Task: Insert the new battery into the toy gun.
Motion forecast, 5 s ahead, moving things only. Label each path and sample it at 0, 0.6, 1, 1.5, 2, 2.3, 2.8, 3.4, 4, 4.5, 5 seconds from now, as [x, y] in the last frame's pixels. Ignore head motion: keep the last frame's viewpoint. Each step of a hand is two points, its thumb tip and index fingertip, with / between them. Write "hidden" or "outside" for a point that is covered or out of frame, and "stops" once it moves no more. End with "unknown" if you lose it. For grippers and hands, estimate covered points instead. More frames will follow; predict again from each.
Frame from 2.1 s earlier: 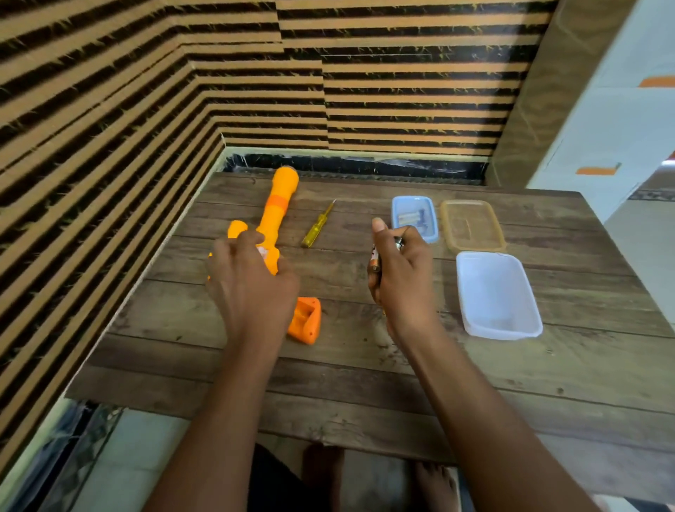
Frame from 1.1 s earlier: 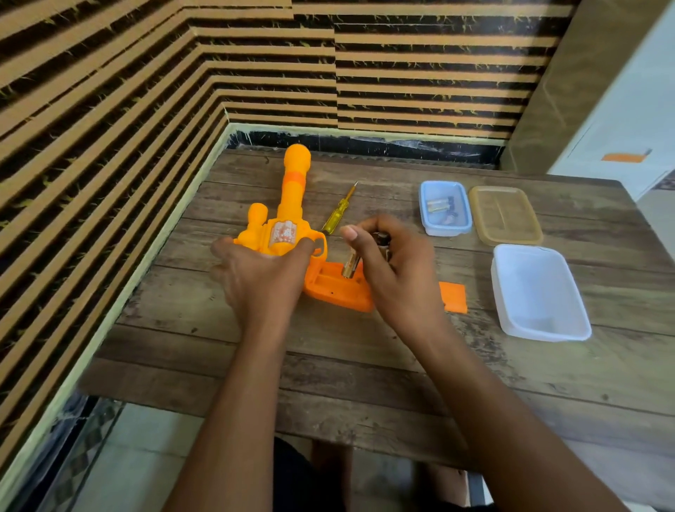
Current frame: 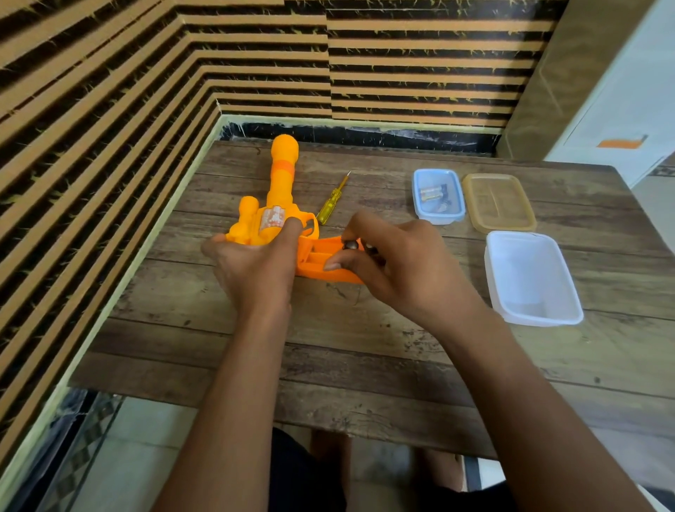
AA battery: hidden [403, 292] [407, 251] [375, 247] [362, 254] [356, 256] [348, 260] [332, 263] [335, 270] [333, 280] [333, 279]
AA battery: hidden hidden [438, 218] [405, 219] [365, 220] [364, 217] [418, 200] [383, 243] [390, 224] [366, 226] [359, 244]
left hand: [296, 217]/[239, 234] [303, 217]/[246, 235] [311, 219]/[252, 235] [315, 218]/[248, 231] [310, 219]/[246, 229] [310, 217]/[245, 228] [307, 219]/[245, 230] [302, 219]/[242, 232] [301, 225]/[237, 230] stops
right hand: [329, 249]/[351, 243] [395, 197]/[377, 224] [455, 189]/[439, 213] [388, 168]/[382, 202] [345, 213]/[346, 230] [335, 217]/[346, 225] [385, 193]/[398, 207] [337, 256]/[363, 266] [369, 220]/[363, 205] [363, 236]/[352, 223] [351, 246]/[346, 240]

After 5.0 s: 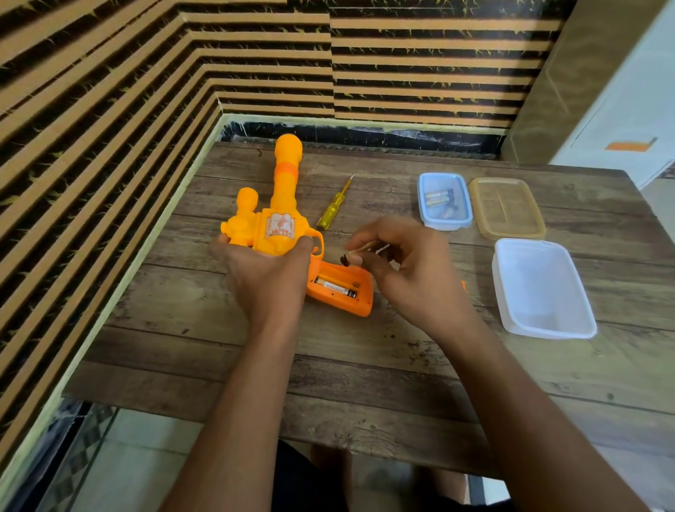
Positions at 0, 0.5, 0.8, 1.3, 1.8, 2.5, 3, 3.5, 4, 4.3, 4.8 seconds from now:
AA battery: [364, 252] [354, 256] [349, 259] [340, 262] hidden hidden hidden hidden [354, 282] stops
right hand: [356, 254]/[350, 249] [342, 268]/[330, 255] [338, 254]/[329, 246] [337, 264]/[338, 262] [332, 264]/[332, 265] [329, 270]/[331, 265] [325, 260]/[330, 267] [323, 266]/[331, 266] [326, 271]/[342, 261] stops

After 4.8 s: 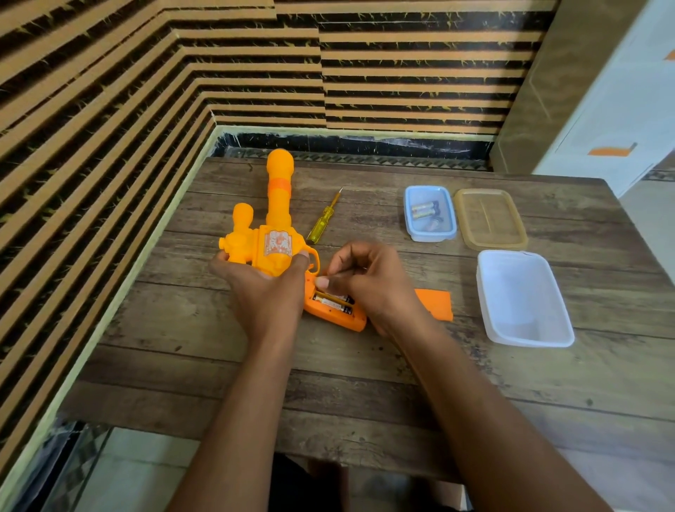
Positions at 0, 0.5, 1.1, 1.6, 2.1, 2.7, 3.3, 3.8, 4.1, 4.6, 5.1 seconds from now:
AA battery: [342, 296] [340, 296] [340, 294] [339, 296] [337, 292] [341, 293] [340, 294] [345, 293] [343, 291] [334, 281] [337, 286]
right hand: [318, 285]/[330, 276] [318, 285]/[329, 277] [329, 279]/[328, 284] [330, 283]/[335, 288] [332, 276]/[324, 277] [327, 281]/[327, 284] [325, 281]/[338, 287] [329, 277]/[347, 282] [335, 283]/[338, 279] [333, 287]/[335, 280] [323, 282]/[340, 289]

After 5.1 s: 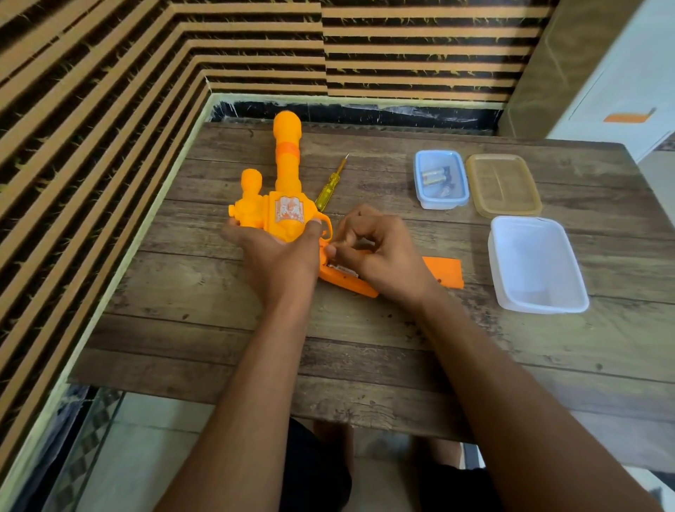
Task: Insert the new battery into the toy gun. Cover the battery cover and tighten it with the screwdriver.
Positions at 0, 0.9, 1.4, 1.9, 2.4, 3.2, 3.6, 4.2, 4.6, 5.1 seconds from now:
orange battery cover: [443, 271] [443, 271] [443, 271] [431, 261] [371, 256] [346, 290] [346, 283] [342, 264] [351, 268] [353, 269]
left hand: [315, 214]/[245, 213] [313, 216]/[243, 212] [322, 213]/[253, 219] [320, 213]/[251, 219] [323, 214]/[276, 222] [324, 213]/[274, 222] [324, 213]/[277, 221] stops
right hand: [331, 250]/[349, 257] [338, 253]/[344, 249] [440, 263]/[421, 237] [430, 263]/[419, 245] [358, 260]/[355, 242] [331, 302]/[324, 268] [332, 299]/[332, 264] [340, 270]/[332, 244] [438, 270]/[402, 273] [460, 290]/[423, 294]

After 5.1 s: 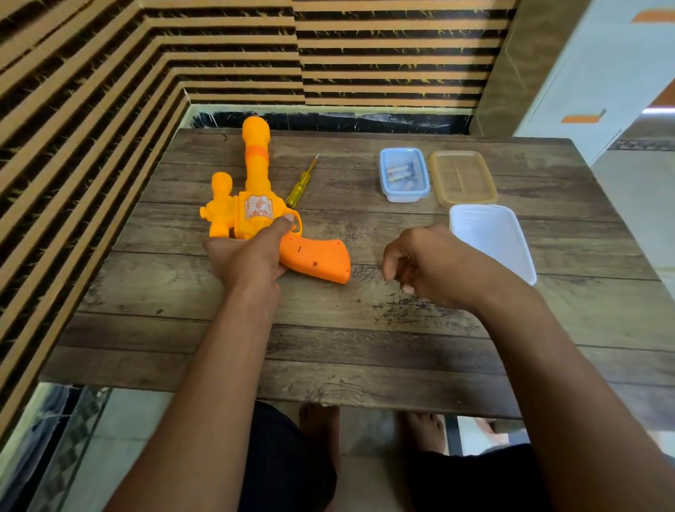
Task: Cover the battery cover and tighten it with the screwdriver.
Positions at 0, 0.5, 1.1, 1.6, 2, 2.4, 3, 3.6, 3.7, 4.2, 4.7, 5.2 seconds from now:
small metal screw: [399, 289] [396, 287] hidden hidden hidden hidden hidden [312, 264] [312, 265] [312, 265] [307, 263] [318, 265]
yellow screwdriver: [302, 183] [302, 183] [302, 183] [302, 183] [302, 183] [302, 183] [302, 183] [302, 183] [302, 183] [313, 186] [330, 192] [351, 188]
right hand: [423, 274]/[389, 279] [409, 277]/[395, 287] [358, 250]/[342, 256] [323, 259]/[317, 258] [313, 265]/[307, 262] [309, 265]/[310, 253] [313, 265]/[310, 253] [329, 210]/[317, 214] [325, 199]/[303, 188] [301, 198]/[293, 187] [334, 199]/[315, 174] [345, 200]/[339, 189]

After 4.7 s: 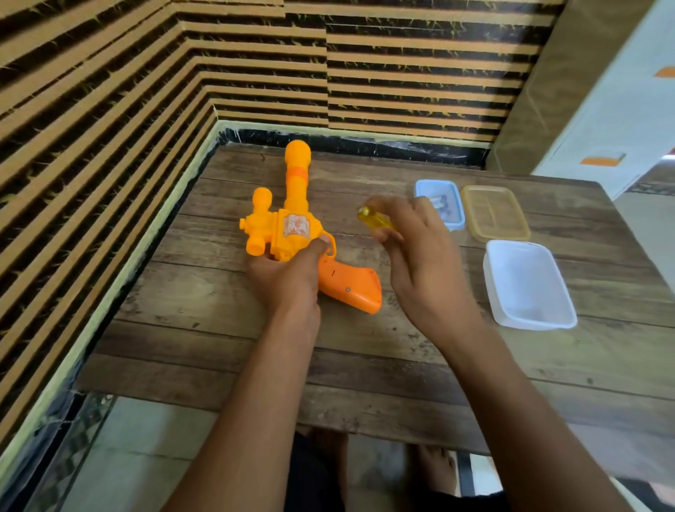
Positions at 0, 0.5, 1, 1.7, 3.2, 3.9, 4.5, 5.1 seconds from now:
small metal screw: [347, 289] [355, 291] [353, 292] [357, 292] stops
yellow screwdriver: [380, 223] [400, 220] [405, 237] [391, 243] [371, 257] stops
left hand: [331, 235]/[291, 231] [341, 236]/[302, 230] [338, 239]/[303, 229] [340, 240]/[304, 232] [340, 242]/[307, 228] [341, 242]/[306, 228] [345, 239]/[308, 229] [340, 243]/[307, 230]
right hand: [385, 230]/[369, 205] [395, 232]/[390, 221] [392, 231]/[397, 233] [371, 252]/[380, 242] [386, 240]/[366, 223] [369, 237]/[359, 221] [382, 236]/[362, 214] [373, 239]/[367, 206]

